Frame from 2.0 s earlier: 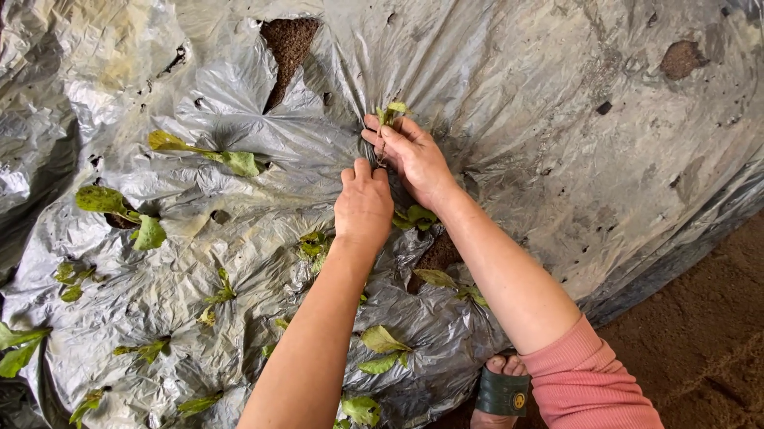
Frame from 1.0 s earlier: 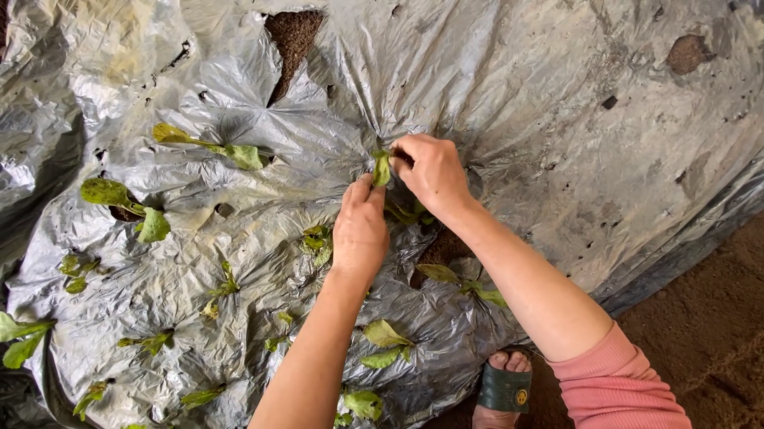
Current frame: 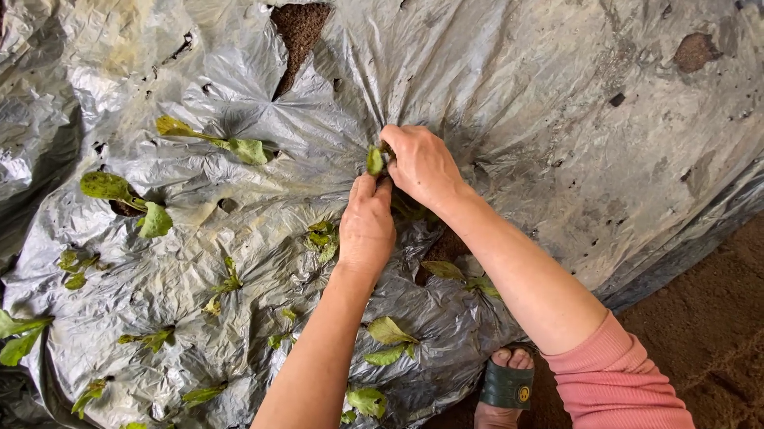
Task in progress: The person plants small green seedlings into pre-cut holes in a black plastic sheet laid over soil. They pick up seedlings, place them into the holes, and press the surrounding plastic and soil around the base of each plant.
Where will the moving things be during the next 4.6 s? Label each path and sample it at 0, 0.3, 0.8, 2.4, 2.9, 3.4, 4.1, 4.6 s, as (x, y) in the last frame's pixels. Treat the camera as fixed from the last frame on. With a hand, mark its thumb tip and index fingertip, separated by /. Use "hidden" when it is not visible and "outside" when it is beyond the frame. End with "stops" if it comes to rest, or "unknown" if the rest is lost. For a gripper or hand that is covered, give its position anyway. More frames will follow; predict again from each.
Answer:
small green seedling: (376, 160) (371, 152) (371, 158) (366, 147) stops
broad three-leaf seedling: hidden hidden hidden outside (184, 382) (579, 372) (473, 135) (359, 5)
left hand: (381, 206)/(389, 181) (381, 204)/(390, 181) (325, 230)/(319, 224) outside outside/(205, 417) (523, 383)/(531, 376) (338, 157)/(337, 127) (314, 136)/(326, 90)
right hand: (396, 162)/(391, 151) (391, 167)/(391, 161) (392, 180)/(379, 153) (546, 334)/(541, 299) (485, 371)/(470, 342) (539, 384)/(529, 359) (438, 156)/(440, 147) (332, 21)/(331, 13)

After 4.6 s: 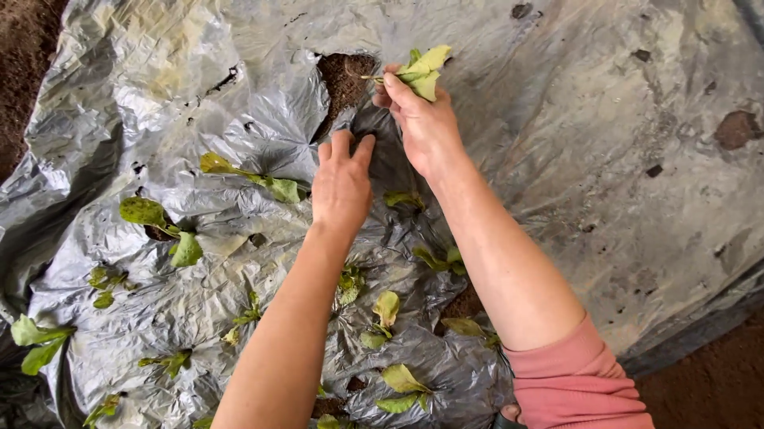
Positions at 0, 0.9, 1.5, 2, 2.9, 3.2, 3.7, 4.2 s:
broad three-leaf seedling: (418, 72) (410, 84) (373, 99) (366, 135) (353, 137) stops
left hand: (352, 179)/(368, 136) (349, 168)/(364, 130) (348, 169)/(356, 118) (352, 170)/(355, 125) (197, 317)/(203, 304) outside outside outside
right hand: (386, 79)/(385, 71) (380, 104)/(383, 98) (385, 126)/(400, 133) (374, 123)/(377, 135) (446, 201)/(448, 155) (561, 334)/(563, 299) outside/(603, 417) outside/(591, 418)

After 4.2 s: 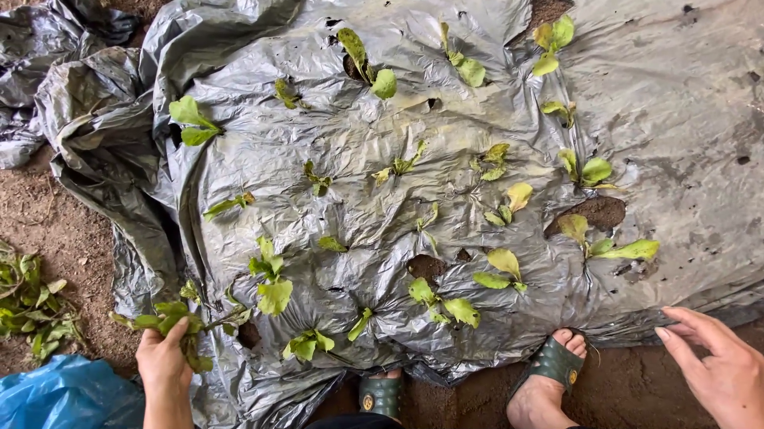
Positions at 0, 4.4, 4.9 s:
small yellow-green seedling: hidden (218, 328) (522, 289)
bunch of loose seedlings: (173, 322) (232, 306) (232, 306)
left hand: (184, 321)/(174, 314) (195, 335)/(194, 323) (512, 289)/(529, 261)
right hand: (663, 333)/(667, 309) (698, 367)/(711, 344) (560, 348)/(529, 297)

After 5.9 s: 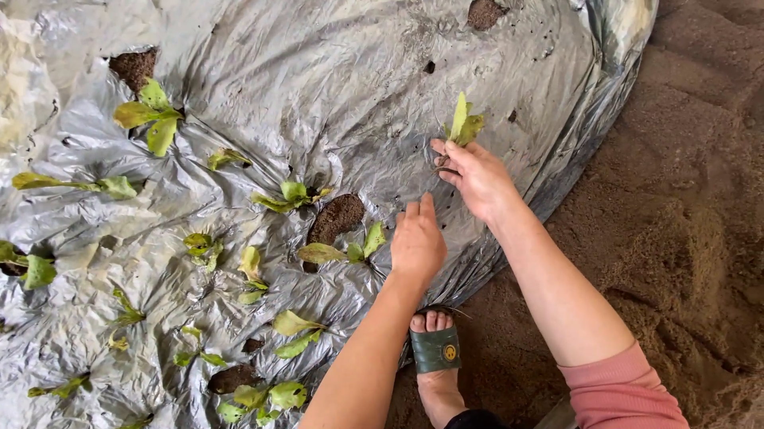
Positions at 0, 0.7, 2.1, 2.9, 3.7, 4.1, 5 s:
small yellow-green seedling: (462, 127) (443, 129) (426, 193) (432, 188) stops
seedling with green and brownish leaves: (350, 249) (350, 249) (350, 249) (350, 249) (375, 261) (371, 260) (395, 220)
left hand: (427, 234)/(424, 197) (431, 212)/(425, 203) (443, 276)/(436, 238) (358, 259)/(358, 243) (353, 283)/(356, 272) (356, 307)/(358, 295) (372, 289)/(376, 260)
right hand: (445, 140)/(453, 150) (428, 146)/(434, 154) (432, 197)/(435, 189) (444, 196)/(454, 171) (378, 267)/(380, 264) (383, 263)/(387, 266) (389, 246)/(390, 238)

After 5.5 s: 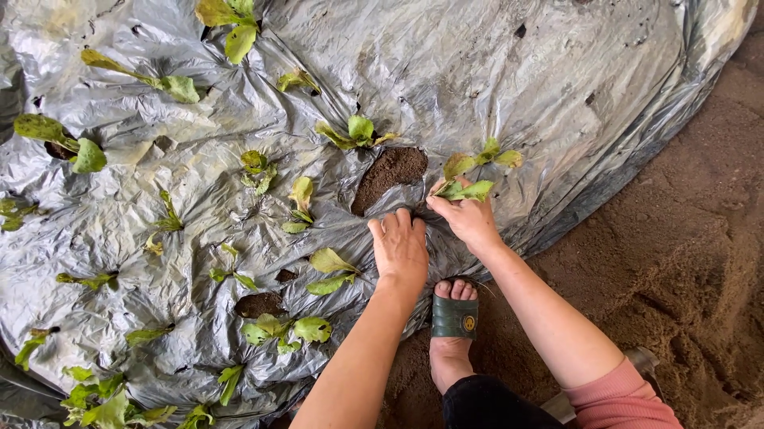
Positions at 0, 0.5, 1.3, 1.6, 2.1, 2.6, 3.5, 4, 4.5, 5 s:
seedling with green and brownish leaves: (462, 182) (463, 228) (421, 247) (418, 238) (406, 230) (403, 224) (414, 221) stops
bunch of loose seedlings: (95, 403) (95, 403) (95, 403) (95, 403) (95, 403) (95, 403) (95, 403) (95, 403) (95, 403) (114, 414)
left hand: (413, 240)/(414, 234) (403, 246)/(411, 232) (401, 248)/(409, 236) (401, 253)/(407, 239) (400, 254)/(404, 241) (401, 253)/(407, 236) (408, 266)/(409, 239) (408, 274)/(413, 248) (26, 421)/(10, 399) (164, 421)/outside
right hand: (440, 197)/(446, 186) (431, 224)/(436, 217) (426, 237)/(417, 231) (423, 218)/(416, 227) (420, 215)/(415, 224) (416, 217)/(416, 223) (427, 188)/(420, 188) (442, 216)/(434, 190) (471, 230)/(464, 208) (480, 255)/(472, 236)

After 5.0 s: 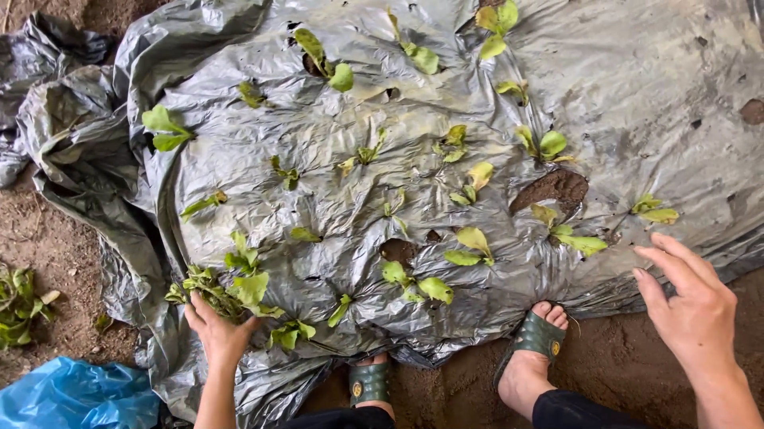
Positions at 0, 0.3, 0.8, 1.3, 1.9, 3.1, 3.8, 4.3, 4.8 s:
bunch of loose seedlings: (215, 296) (219, 301) (217, 306) (217, 306) (209, 314) (205, 309) (158, 355) (211, 324) (190, 290)
left hand: (259, 319)/(190, 295) (227, 316)/(218, 307) (179, 303)/(174, 300) (214, 326)/(205, 318) (187, 344)/(190, 340) (203, 315)/(204, 309) (170, 354)/(157, 354) (211, 333)/(209, 329) (206, 285)/(195, 282)
right hand: (640, 271)/(640, 253) (633, 281)/(633, 265) (627, 287)/(626, 265) (623, 296)/(622, 273) (630, 294)/(631, 272) (630, 295)/(630, 273) (627, 292)/(627, 267) (684, 328)/(712, 297) (744, 232)/(738, 200)

